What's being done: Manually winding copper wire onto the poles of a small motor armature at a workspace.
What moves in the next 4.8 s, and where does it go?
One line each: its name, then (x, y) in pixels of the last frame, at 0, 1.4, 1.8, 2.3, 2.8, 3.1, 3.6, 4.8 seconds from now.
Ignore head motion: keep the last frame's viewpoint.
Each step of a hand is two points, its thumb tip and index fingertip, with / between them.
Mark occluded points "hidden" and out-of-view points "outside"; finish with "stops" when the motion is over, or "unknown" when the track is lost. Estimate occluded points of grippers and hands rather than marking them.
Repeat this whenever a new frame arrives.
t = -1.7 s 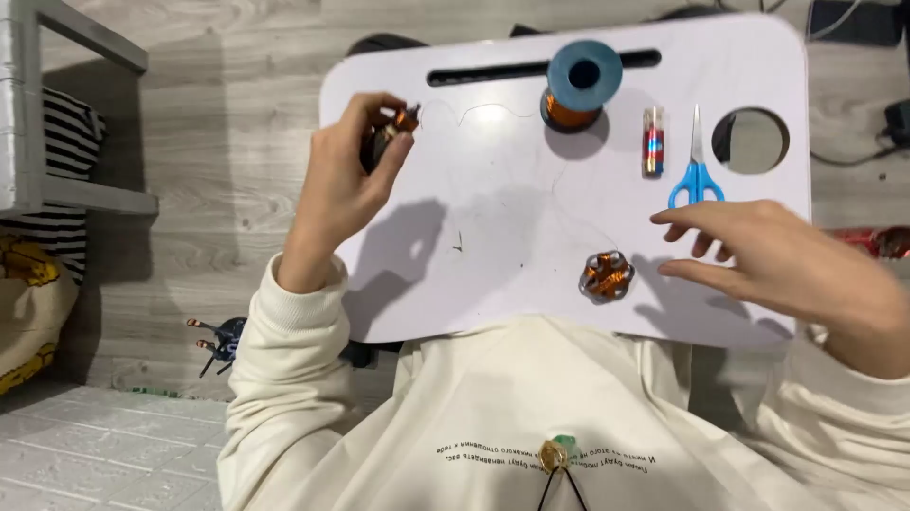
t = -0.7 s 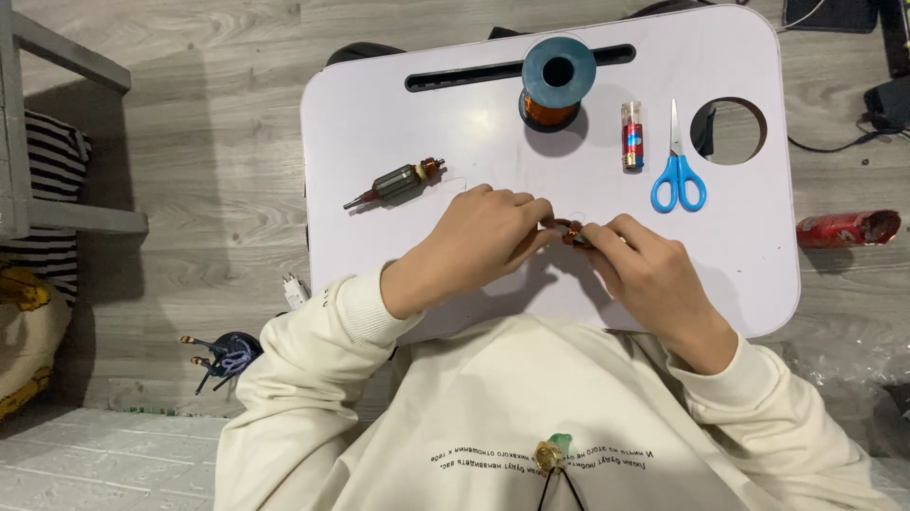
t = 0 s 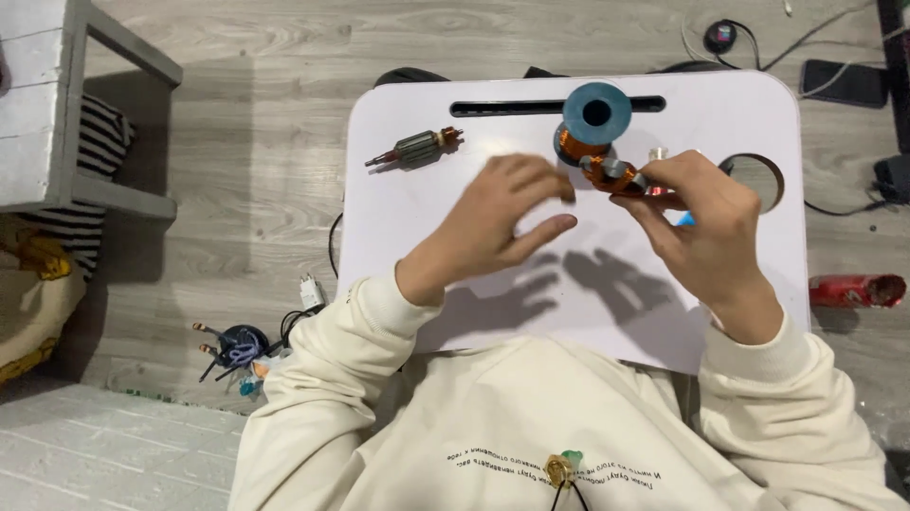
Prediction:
multi-pole ring core wound with copper wire: (614, 175) (632, 126) outside (635, 262) (629, 163) (597, 242) (601, 156) (598, 241)
left hand: (573, 224)/(571, 203) (541, 190)/(555, 161) (547, 237)/(555, 251) (530, 155)/(524, 197) (569, 198)/(564, 226) (578, 207)/(565, 228) (581, 215)/(572, 235) (572, 220)/(567, 227)
right hand: (618, 195)/(640, 171) (637, 155)/(668, 114) (749, 9)/outside (665, 259)/(640, 241) (658, 161)/(648, 137) (614, 234)/(597, 220) (621, 154)/(624, 145) (618, 223)/(605, 217)

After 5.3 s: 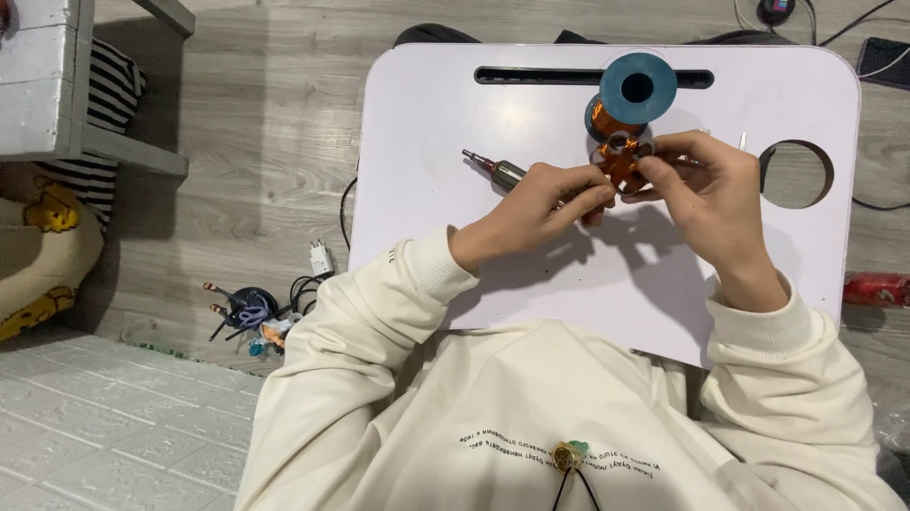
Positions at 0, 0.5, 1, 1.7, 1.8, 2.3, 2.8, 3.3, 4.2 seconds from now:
cylindrical metal motor armature with shaft: (506, 175) (506, 175) (506, 175) (506, 175) (506, 175) (506, 175) (506, 175) (607, 197) (559, 159)
multi-pole ring core wound with copper wire: (623, 160) (635, 202) (616, 207) (634, 181) (634, 207) (617, 219) (612, 182) (617, 173) (638, 234)
left hand: (610, 194)/(603, 210) (599, 194)/(601, 202) (607, 199)/(606, 207) (602, 213)/(608, 219) (597, 206)/(604, 212) (599, 203)/(593, 204) (588, 193)/(604, 178) (582, 186)/(618, 148) (566, 169)/(576, 154)
right hand: (643, 160)/(643, 155) (670, 187)/(645, 172) (623, 199)/(622, 187) (678, 168)/(654, 162) (671, 187)/(649, 185) (618, 212)/(619, 215) (627, 174)/(625, 167) (648, 168)/(640, 160) (655, 202)/(640, 211)

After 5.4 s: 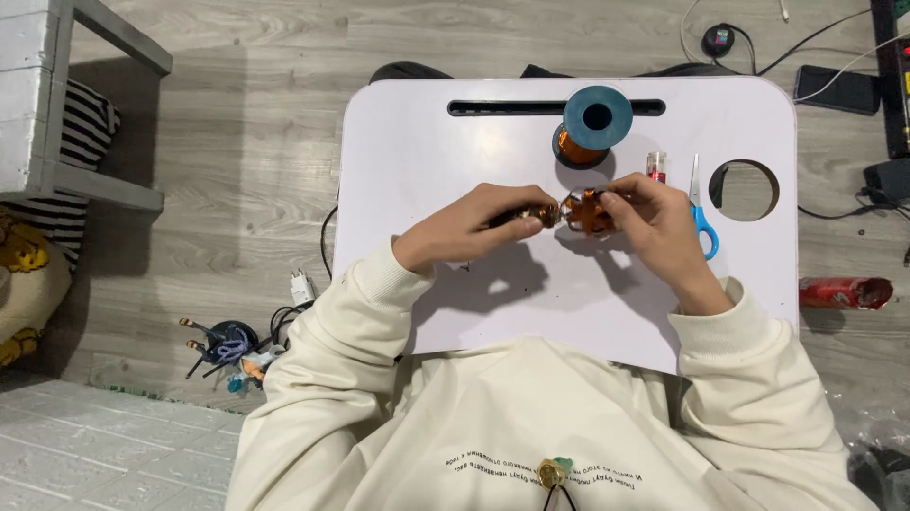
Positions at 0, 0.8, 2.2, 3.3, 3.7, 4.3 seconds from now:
cylindrical metal motor armature with shaft: (520, 216) (524, 211) (519, 238) (504, 200) (504, 209) (504, 209)
multi-pole ring core wound with copper wire: (590, 212) (575, 245) (591, 213) (613, 172) (605, 156) (612, 182)
left hand: (544, 219)/(564, 221) (549, 212)/(558, 218) (549, 242)/(548, 256) (530, 183)/(547, 171) (568, 212)/(566, 178) (548, 197)/(561, 196)
right hand: (606, 197)/(601, 195) (591, 233)/(582, 225) (617, 194)/(602, 189) (649, 153)/(634, 156) (637, 149)/(631, 134) (648, 168)/(636, 161)

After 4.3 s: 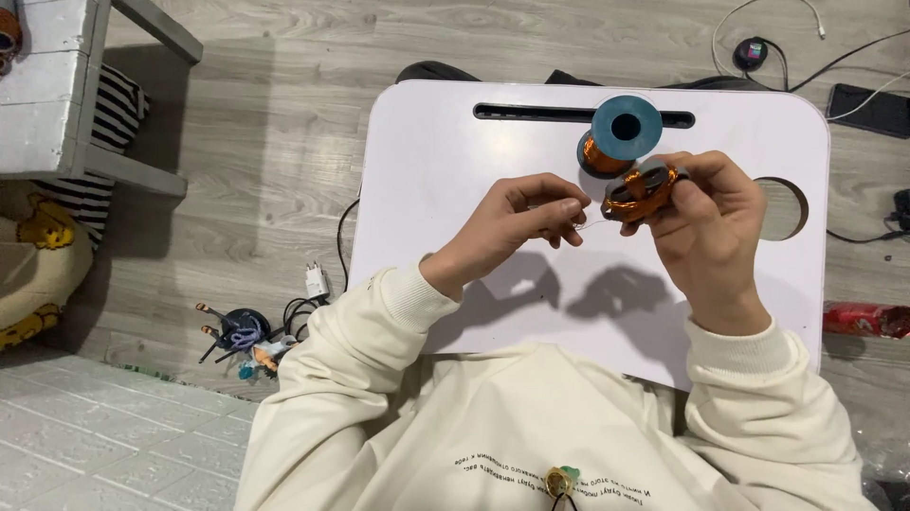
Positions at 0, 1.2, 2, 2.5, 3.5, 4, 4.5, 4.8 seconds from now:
multi-pole ring core wound with copper wire: (640, 194) (643, 180) (582, 250) (570, 256) (584, 223) (588, 221) (595, 214) (603, 211)
left hand: (575, 207)/(586, 206) (592, 254)/(575, 279) (570, 203)/(579, 199) (561, 202)/(584, 183) (520, 163)/(534, 153) (570, 218)/(572, 176) (553, 187)/(555, 172) (533, 168)/(535, 154)
right hand: (678, 183)/(666, 175) (680, 176)/(671, 172) (596, 244)/(591, 236) (578, 253)/(570, 243) (584, 227)/(587, 216) (584, 227)/(589, 213) (593, 223)/(597, 210) (607, 213)/(613, 201)

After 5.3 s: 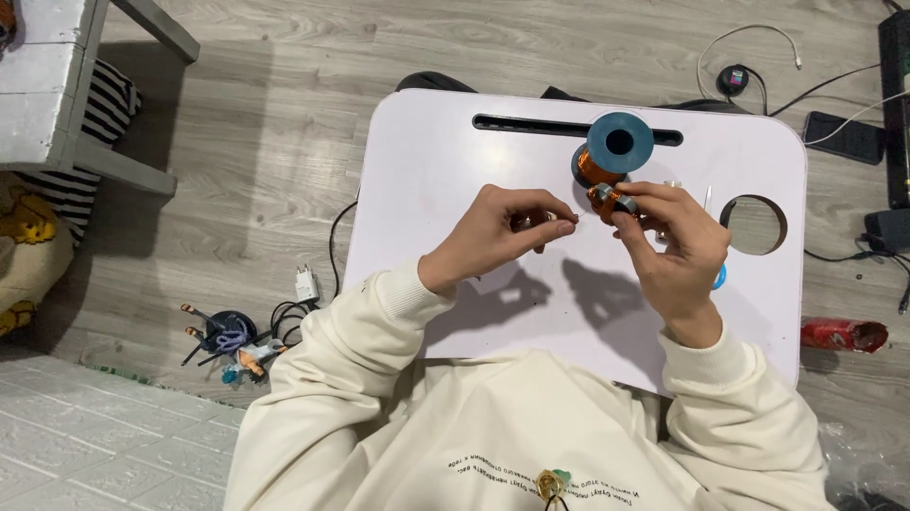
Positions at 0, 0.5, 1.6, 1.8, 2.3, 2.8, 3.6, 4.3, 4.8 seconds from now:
multi-pole ring core wound with copper wire: (611, 203) (613, 202) (628, 203) (625, 210) (638, 201) (638, 205) (649, 208) (643, 209) (623, 220)
left hand: (571, 228)/(578, 223) (588, 263)/(591, 270) (572, 222)/(590, 229) (564, 201)/(584, 209) (576, 234)/(588, 225) (578, 235)/(590, 230) (554, 208)/(540, 227) (572, 238)/(589, 231) (571, 229)/(577, 230)
right hand: (620, 212)/(629, 199) (626, 206)/(629, 200) (641, 203)/(646, 201) (638, 210)/(641, 204) (652, 205)/(657, 196) (651, 207)/(659, 203) (664, 205)/(672, 198) (658, 204)/(662, 198) (633, 211)/(633, 209)

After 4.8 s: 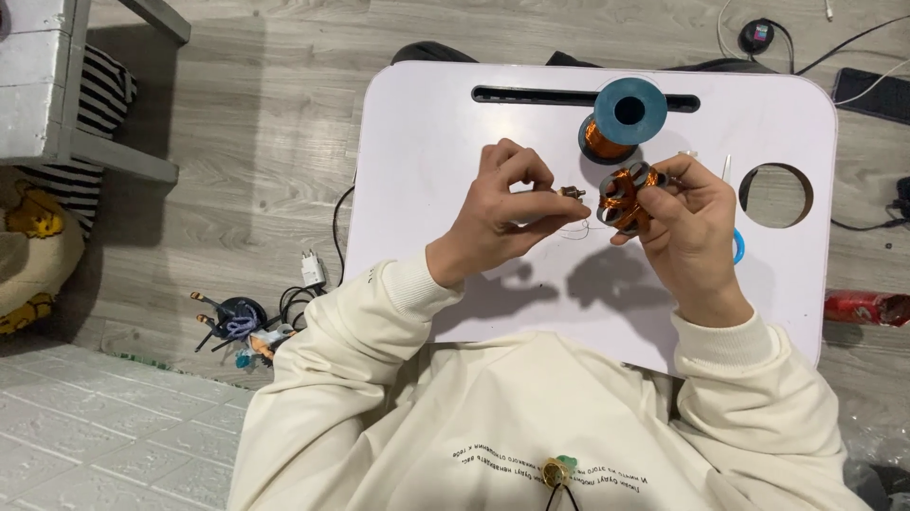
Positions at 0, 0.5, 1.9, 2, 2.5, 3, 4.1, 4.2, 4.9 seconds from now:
left hand: (576, 209)/(582, 211) (578, 234)/(581, 183) (579, 204)/(582, 203) (578, 204)/(583, 204) (579, 201)/(579, 200) (555, 183)/(579, 169) (572, 206)/(565, 190) (571, 200)/(567, 187) (579, 210)/(583, 180)
right hand: (643, 187)/(644, 185) (653, 183)/(656, 177) (647, 194)/(662, 187) (636, 195)/(660, 189) (613, 213)/(650, 194) (601, 215)/(638, 198) (626, 199)/(672, 184) (617, 204)/(658, 185) (618, 204)/(648, 186)

